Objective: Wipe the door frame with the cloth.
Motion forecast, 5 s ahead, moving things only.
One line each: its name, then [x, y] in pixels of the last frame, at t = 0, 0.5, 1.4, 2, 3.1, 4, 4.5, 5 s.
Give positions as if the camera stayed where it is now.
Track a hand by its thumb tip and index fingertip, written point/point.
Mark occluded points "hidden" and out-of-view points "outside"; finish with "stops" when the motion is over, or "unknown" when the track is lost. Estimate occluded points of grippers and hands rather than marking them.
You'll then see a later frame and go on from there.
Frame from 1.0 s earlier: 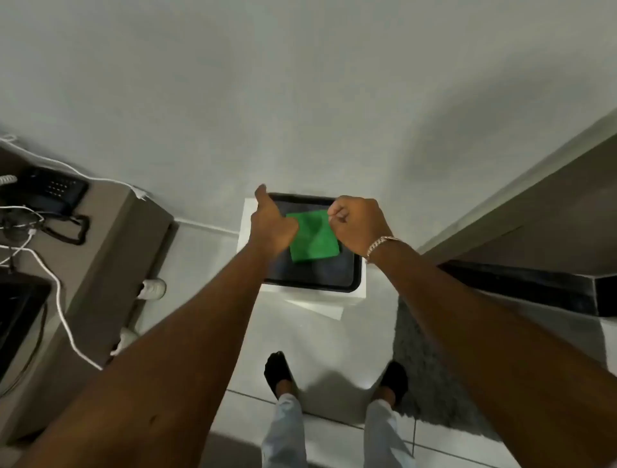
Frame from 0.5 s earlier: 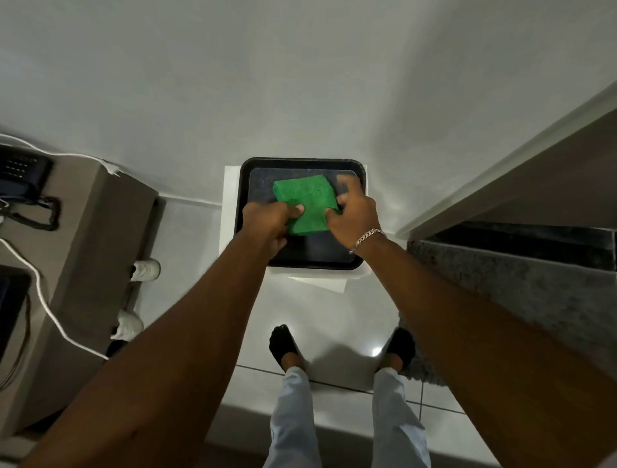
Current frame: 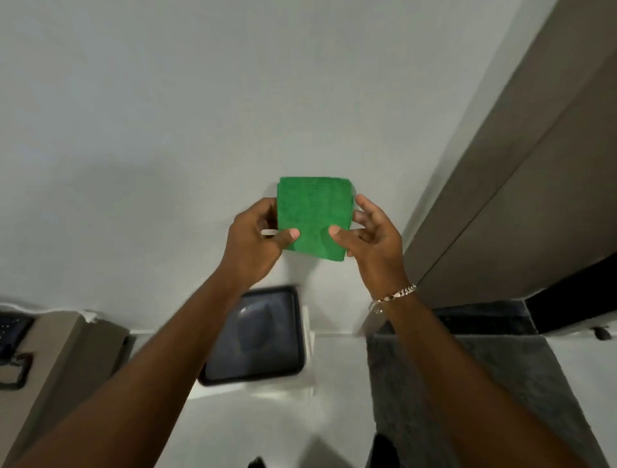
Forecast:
folded green cloth: [315, 216] outside hidden hidden hidden hidden hidden hidden
left hand: [294, 233]/[293, 209] outside unknown
right hand: [332, 229]/[355, 196] outside unknown

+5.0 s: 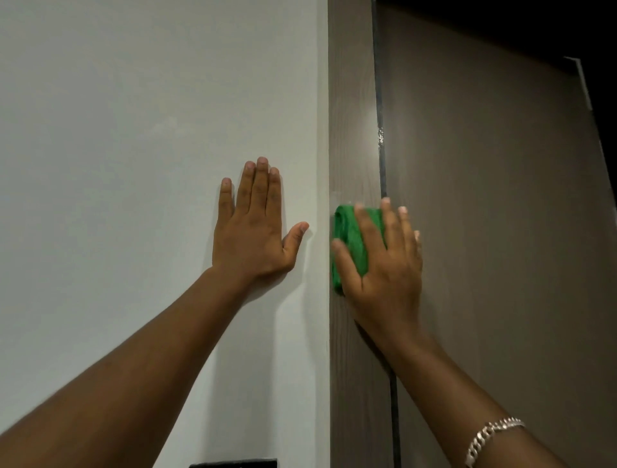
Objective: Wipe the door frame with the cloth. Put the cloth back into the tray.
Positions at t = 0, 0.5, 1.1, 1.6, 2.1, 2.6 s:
folded green cloth: [368, 247] [362, 235] [353, 208] [360, 335] outside outside
left hand: [300, 221]/[268, 168] [300, 218]/[267, 167] [288, 219]/[271, 178] [342, 350]/[324, 305] outside outside
right hand: [342, 243]/[362, 206] [337, 224]/[355, 189] [321, 219]/[339, 178] [336, 364]/[360, 288] outside outside

